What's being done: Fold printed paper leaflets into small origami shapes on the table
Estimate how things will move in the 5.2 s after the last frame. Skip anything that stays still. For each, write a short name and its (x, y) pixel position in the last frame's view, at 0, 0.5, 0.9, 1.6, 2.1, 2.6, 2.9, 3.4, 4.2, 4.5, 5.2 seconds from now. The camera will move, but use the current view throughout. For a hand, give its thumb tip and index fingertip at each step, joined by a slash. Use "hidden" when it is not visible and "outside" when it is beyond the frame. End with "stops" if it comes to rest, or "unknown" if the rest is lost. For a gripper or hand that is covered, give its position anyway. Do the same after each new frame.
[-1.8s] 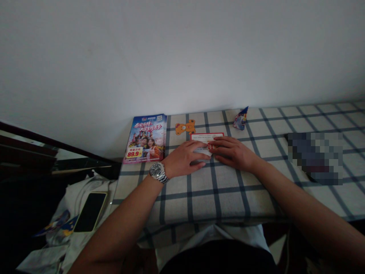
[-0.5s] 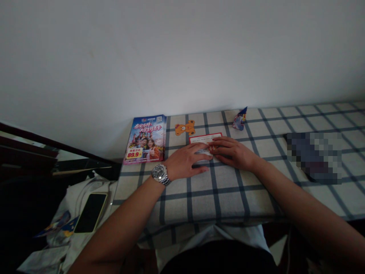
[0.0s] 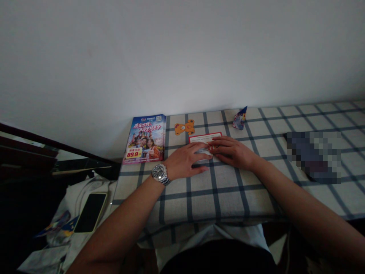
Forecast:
right hand: (217, 156)/(209, 153) (217, 156)/(210, 154) (217, 156)/(210, 154) (214, 156)/(210, 154) (214, 156)/(213, 155) (215, 156)/(213, 156) (215, 155)/(215, 156) (214, 155)/(214, 155) (219, 148)/(218, 148) (221, 142)/(221, 141) (226, 137)/(226, 139)

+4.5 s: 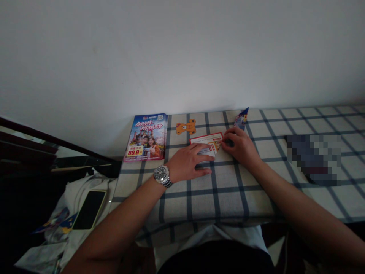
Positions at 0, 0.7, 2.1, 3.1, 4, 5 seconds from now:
right hand: (222, 142)/(222, 142) (227, 138)/(227, 140) (225, 140)/(225, 141) (225, 138)/(226, 140) (218, 152)/(218, 147) (226, 147)/(221, 145)

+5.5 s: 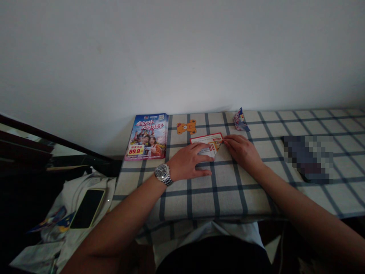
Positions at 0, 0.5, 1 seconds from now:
right hand: (226, 144)/(222, 143) (222, 157)/(216, 154) (227, 145)/(222, 142)

